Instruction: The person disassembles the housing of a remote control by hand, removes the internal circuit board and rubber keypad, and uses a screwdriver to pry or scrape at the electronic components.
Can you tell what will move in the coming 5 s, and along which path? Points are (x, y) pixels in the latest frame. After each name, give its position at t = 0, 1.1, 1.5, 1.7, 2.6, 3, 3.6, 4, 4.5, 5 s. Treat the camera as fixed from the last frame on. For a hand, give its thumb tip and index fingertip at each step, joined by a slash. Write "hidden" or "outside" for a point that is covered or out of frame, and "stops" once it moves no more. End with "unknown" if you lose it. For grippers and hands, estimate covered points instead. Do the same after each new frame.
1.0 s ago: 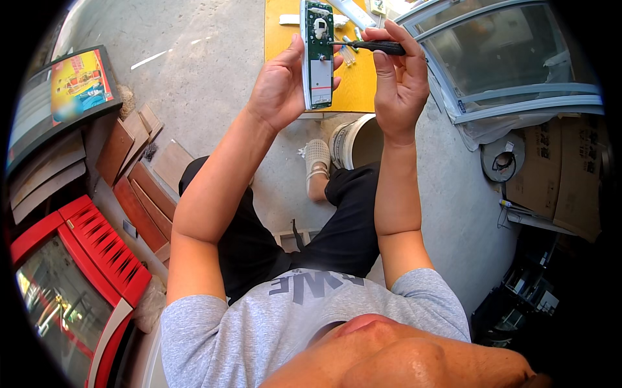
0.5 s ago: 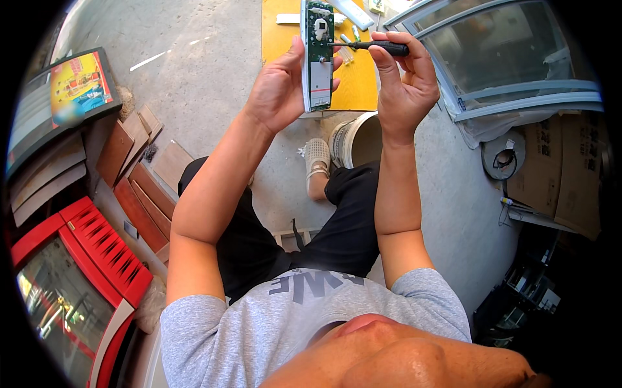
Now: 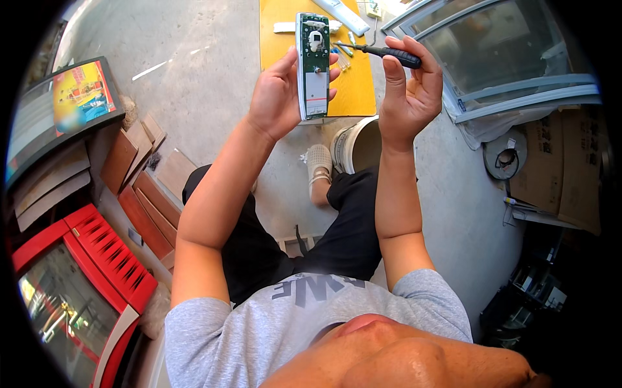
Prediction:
opened white remote with green circuit board: (314, 66) (322, 76) (327, 80) (328, 80) (323, 77) (323, 77) (322, 76) (325, 77) (326, 79) (250, 40)
black-handled screwdriver: (384, 52) (371, 42) (377, 43) (380, 44) (383, 43) (386, 43) (382, 42) (386, 44) (386, 50) (345, 69)
left hand: (289, 48)/(327, 46) (300, 52)/(335, 55) (306, 52)/(338, 61) (307, 52)/(339, 62) (295, 50)/(338, 55) unknown
right hand: (382, 57)/(401, 43) (377, 54)/(391, 32) (387, 54)/(402, 32) (391, 53)/(402, 40) (392, 52)/(404, 37) (393, 51)/(406, 37) (391, 52)/(404, 32) (392, 52)/(404, 38) (389, 54)/(405, 49) (347, 76)/(359, 74)

